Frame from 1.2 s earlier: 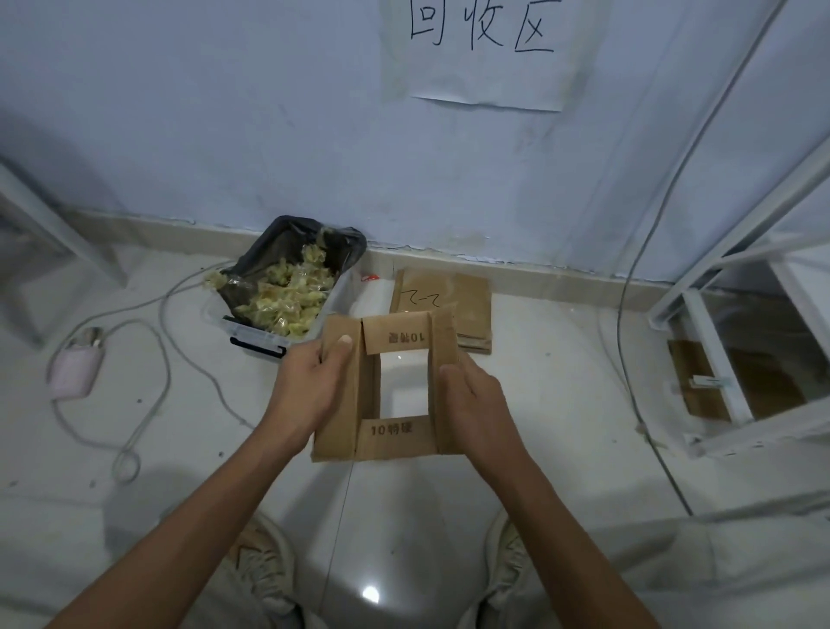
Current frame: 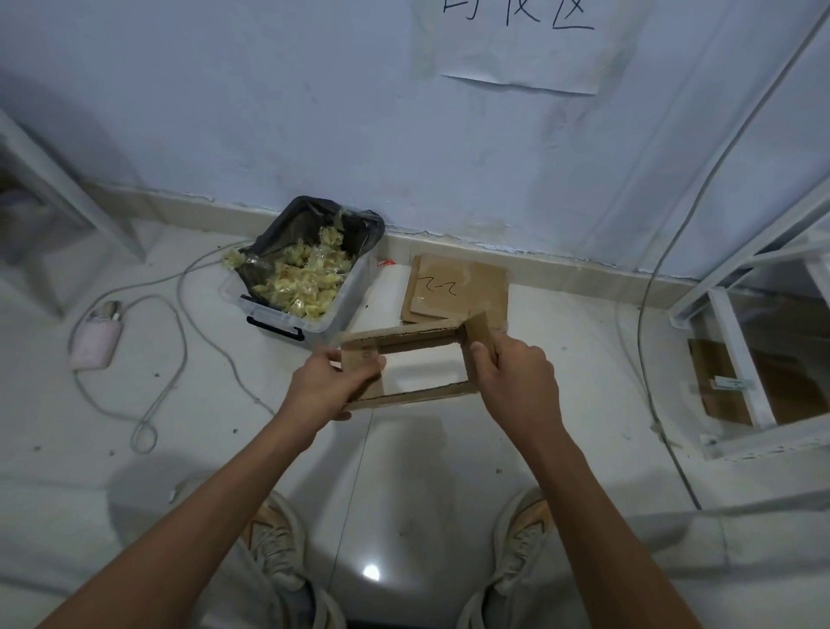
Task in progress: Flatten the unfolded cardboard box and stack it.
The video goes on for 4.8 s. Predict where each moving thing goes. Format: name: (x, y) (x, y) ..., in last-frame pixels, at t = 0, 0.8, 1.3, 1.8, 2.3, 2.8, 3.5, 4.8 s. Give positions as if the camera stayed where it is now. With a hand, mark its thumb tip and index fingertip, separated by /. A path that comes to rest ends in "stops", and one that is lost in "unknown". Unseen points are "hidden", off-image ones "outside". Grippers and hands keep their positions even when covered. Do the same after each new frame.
brown cardboard box with yellow fragile sticker: (415, 363) (414, 364) (397, 345) (389, 327) (384, 312) (391, 322) (394, 352) (297, 350)
strip of clear packing tape: hidden hidden hidden hidden hidden (401, 362) (454, 329) hidden
left hand: (382, 357)/(356, 356) (363, 364)/(361, 365) (334, 318)/(339, 338) (363, 340)/(362, 302) (351, 335)/(354, 304) (361, 340)/(363, 311) (349, 338)/(358, 307) (269, 351)/(274, 317)
right hand: (481, 341)/(484, 364) (477, 339)/(479, 367) (503, 347)/(499, 310) (394, 348)/(408, 366) (396, 362)/(394, 373) (398, 364)/(400, 371) (472, 329)/(479, 328) (287, 280)/(289, 286)

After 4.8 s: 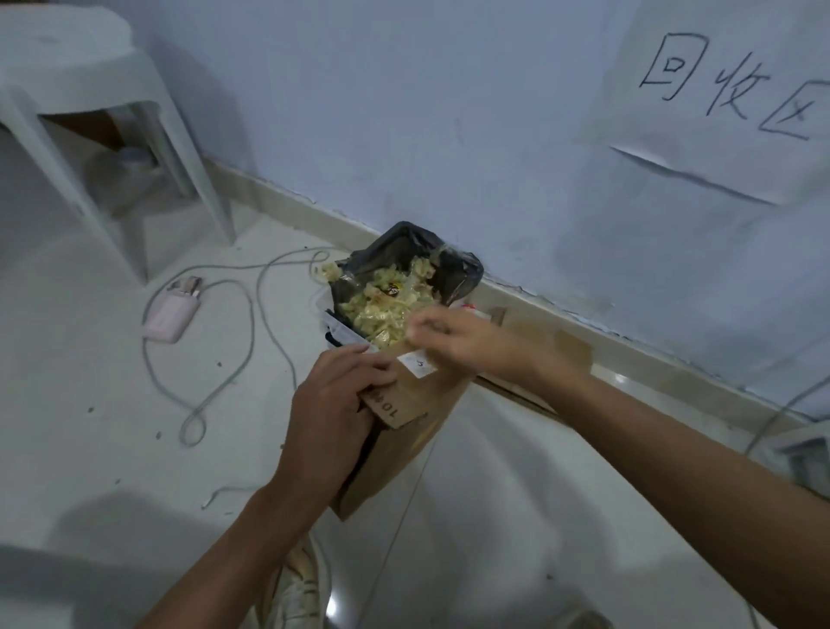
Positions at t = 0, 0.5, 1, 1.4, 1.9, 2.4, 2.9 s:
brown cardboard box with yellow fragile sticker: (405, 412) (509, 447) (573, 459) (544, 440) (555, 400) (549, 360) (532, 351)
left hand: (371, 404)/(392, 372) (487, 429)/(500, 370) (522, 423)/(486, 375) (490, 397)/(507, 407) (520, 387)/(506, 373) (523, 347)/(503, 329) (501, 342)/(490, 315)
right hand: (409, 332)/(403, 334) (520, 500)/(517, 376) (676, 430)/(615, 415) (648, 406)/(634, 404) (616, 407)/(619, 404) (585, 380)/(598, 367) (563, 368)/(573, 357)

